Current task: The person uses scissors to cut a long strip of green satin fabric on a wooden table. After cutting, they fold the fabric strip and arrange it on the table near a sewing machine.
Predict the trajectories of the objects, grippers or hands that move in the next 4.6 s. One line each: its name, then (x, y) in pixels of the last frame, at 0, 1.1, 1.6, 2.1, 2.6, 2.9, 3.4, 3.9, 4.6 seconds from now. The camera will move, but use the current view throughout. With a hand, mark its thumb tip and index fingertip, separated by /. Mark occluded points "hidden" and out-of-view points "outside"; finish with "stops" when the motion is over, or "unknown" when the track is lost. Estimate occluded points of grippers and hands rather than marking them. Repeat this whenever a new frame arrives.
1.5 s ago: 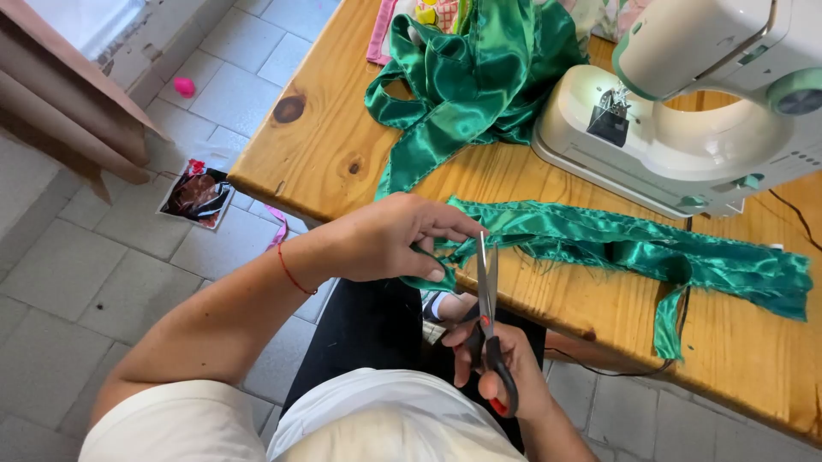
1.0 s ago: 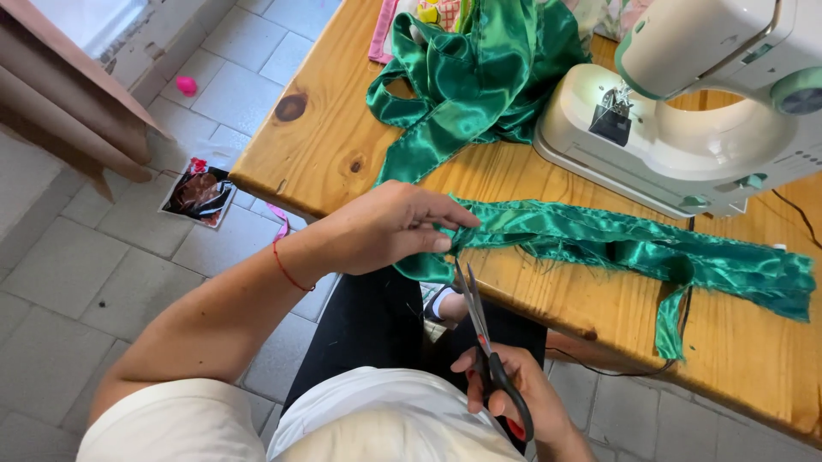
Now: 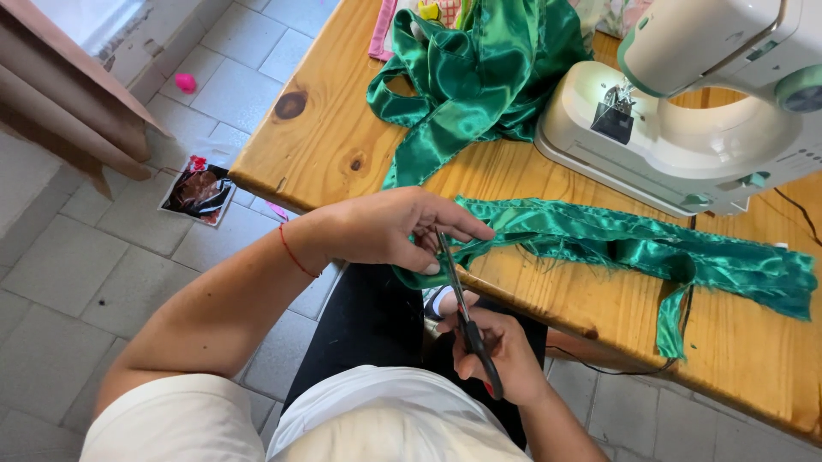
scissors with black and red handles: (467, 318) (806, 339) (743, 308) (694, 284) (654, 265) (648, 277) (490, 361) (474, 313) (477, 331)
long green satin strip: (446, 118) (482, 96) (445, 128) (436, 142) (458, 137) (449, 139) (447, 148) (451, 145) (453, 143)
left hand: (436, 266)/(492, 240) (440, 175)/(431, 194) (348, 133)/(348, 168) (409, 188)/(406, 187) (436, 198)/(445, 198) (443, 219)/(430, 228) (456, 220)/(456, 223) (453, 236)/(459, 242) (445, 231)/(442, 230)
right hand: (456, 364)/(440, 335) (723, 304)/(776, 287) unknown

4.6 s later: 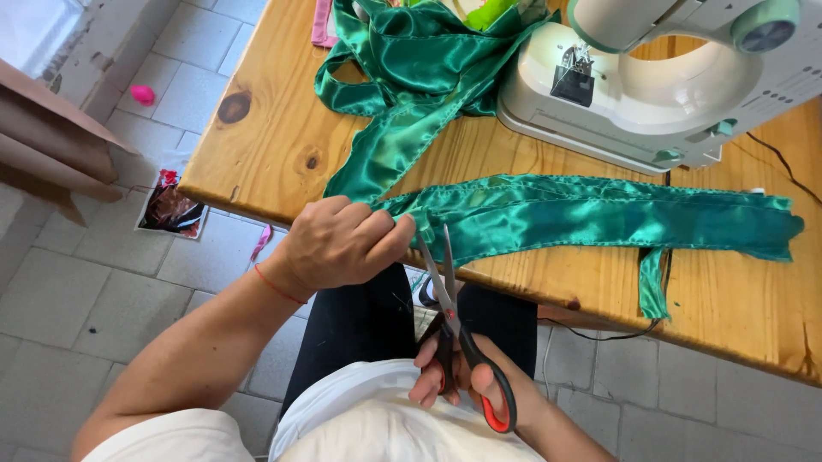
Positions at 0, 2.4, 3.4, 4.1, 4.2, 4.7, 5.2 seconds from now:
scissors with black and red handles: (453, 321) (794, 258) (421, 256) (436, 313) (436, 311) (414, 278) (410, 267)
long green satin strip: (401, 131) (380, 102) (368, 92) (359, 98) stops
left hand: (406, 224)/(403, 224) (389, 191)/(358, 178) (384, 179)/(370, 195) (357, 215)/(349, 208) (362, 204)/(355, 205) (362, 188)/(337, 196) (366, 190)/(340, 199)
right hand: (488, 365)/(421, 362) (802, 216)/(798, 209) (424, 293)/(393, 292) (454, 358)/(419, 355) (454, 357)/(418, 354) (431, 329)/(392, 321) (415, 314)/(393, 309)

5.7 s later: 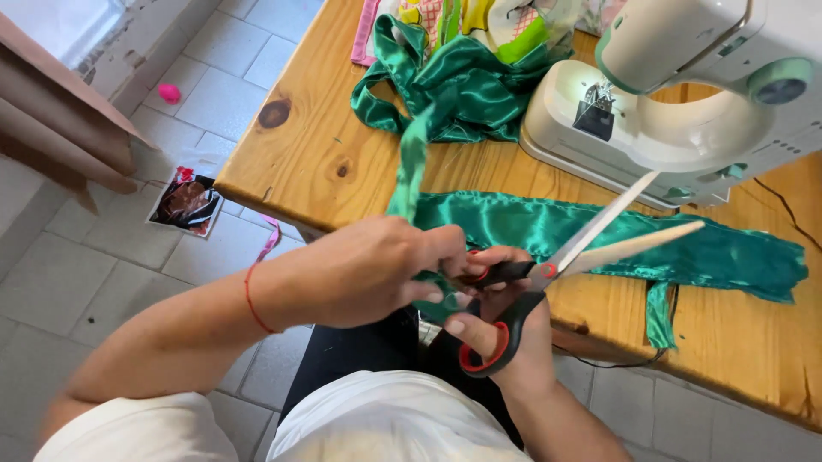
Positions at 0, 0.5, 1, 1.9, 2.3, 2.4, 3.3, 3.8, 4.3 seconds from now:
scissors with black and red handles: (545, 273) (768, 275) outside (493, 301) (425, 277) (423, 269) (437, 325) (429, 285) (508, 274)
long green satin strip: (421, 122) (468, 162) (460, 186) (427, 136) (427, 130) stops
left hand: (436, 291)/(443, 268) (406, 240)/(381, 216) (373, 184)/(340, 155) (389, 187)/(384, 183) (392, 191)/(368, 195) (393, 195)/(378, 199) (392, 225)/(363, 213) (400, 237)/(379, 234) (410, 270)/(419, 229)
right hand: (453, 321)/(478, 267) (658, 267)/(699, 244) outside (535, 358)/(453, 327) (442, 306)/(397, 314) (435, 301)/(395, 306) (455, 368)/(416, 363) (436, 330)/(407, 323) (450, 333)/(456, 274)

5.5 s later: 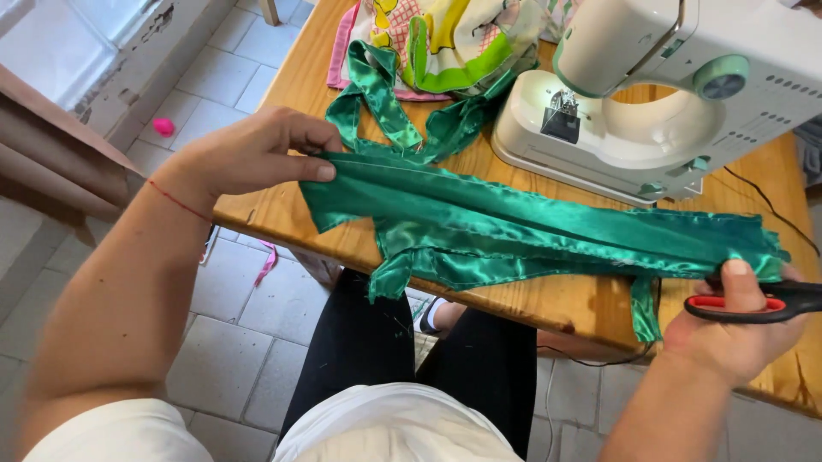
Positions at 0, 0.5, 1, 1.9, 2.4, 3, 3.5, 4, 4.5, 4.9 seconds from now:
scissors with black and red handles: (764, 302) (805, 305) (772, 294) (394, 293) (388, 276) (402, 338) (387, 296) (470, 267) (564, 228) (719, 245)
long green satin strip: (450, 193) (449, 220) (410, 170) (396, 164) (401, 165) (396, 168) (401, 167) (419, 160) (431, 167) (442, 189)
left hand: (335, 173)/(330, 179) (335, 232)/(308, 220) (369, 221)/(338, 220) (362, 230)/(330, 233) (365, 234)/(341, 239) (348, 240)/(347, 233) (355, 248)/(352, 245) (376, 253)/(401, 192) (389, 273)/(382, 263) (356, 186)/(317, 183)
right hand: (736, 269)/(786, 272) outside (805, 276)/(803, 305) (404, 337)/(378, 338) (380, 319)/(380, 318) (422, 385)/(389, 372) (388, 348)/(374, 337) (401, 332)/(424, 273) (465, 244)/(505, 219) (654, 224)/(688, 217)

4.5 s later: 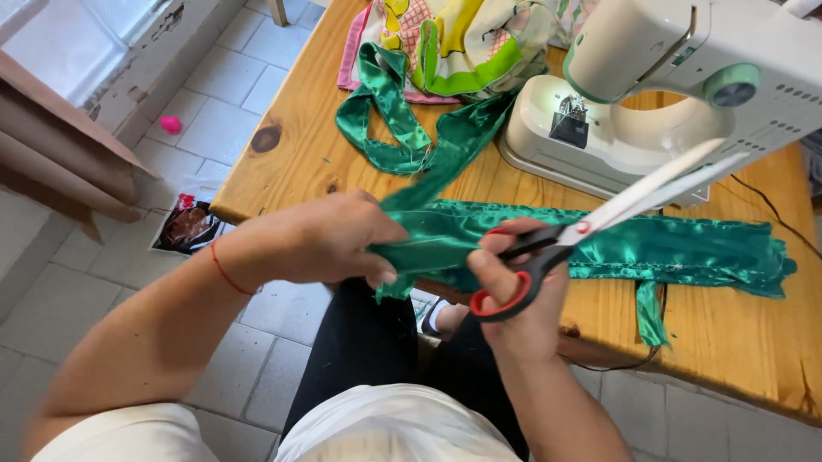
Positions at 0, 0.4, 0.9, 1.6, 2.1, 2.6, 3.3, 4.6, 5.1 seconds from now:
scissors with black and red handles: (572, 236) (726, 257) (797, 309) hidden hidden hidden (379, 321) (368, 339) (364, 302)
long green satin strip: (439, 173) (449, 194) (460, 205) (462, 240) (450, 244) (408, 176) (383, 181) stops
left hand: (396, 278)/(388, 267) (364, 190)/(325, 187) (364, 203)/(349, 184) (322, 246)/(315, 250) (309, 246)/(275, 244) (341, 229)/(310, 226) (322, 241)/(292, 236) (326, 226)/(325, 223) (332, 232)/(330, 226)
right hand: (471, 250)/(512, 226) (661, 234)/(696, 227) (766, 274)/(804, 274) unknown

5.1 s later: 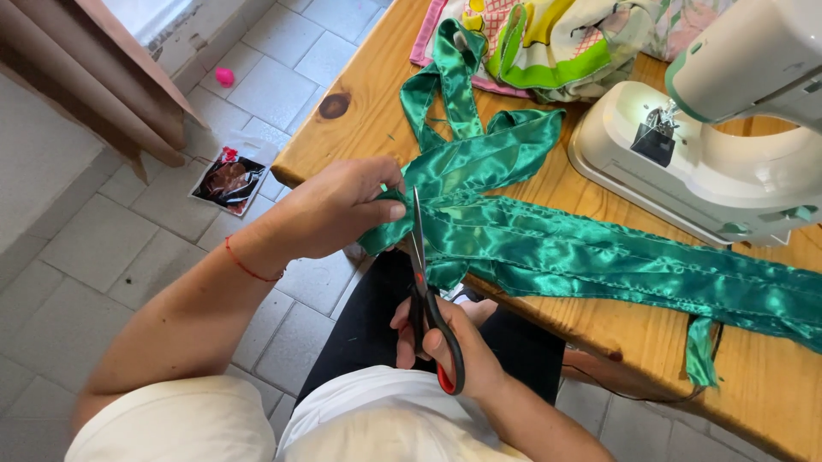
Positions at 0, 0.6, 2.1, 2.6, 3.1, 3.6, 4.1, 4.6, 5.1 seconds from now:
scissors with black and red handles: (421, 285) (495, 271) hidden hidden (746, 318) (464, 289) (459, 266) (467, 321) (449, 290)
long green satin strip: (462, 164) (472, 162) (547, 207) (537, 222) (486, 220) (472, 220) (471, 220) (455, 215) (424, 141)
left hand: (399, 208)/(395, 202) (409, 223)/(414, 205) (433, 177)/(434, 164) (429, 194)/(421, 195) (424, 211)/(411, 210) (422, 206)/(410, 212) (420, 214)/(425, 217) (406, 229)/(384, 218) (419, 226)/(381, 207)
right hand: (434, 336)/(393, 327) (453, 338)/(443, 278) unknown

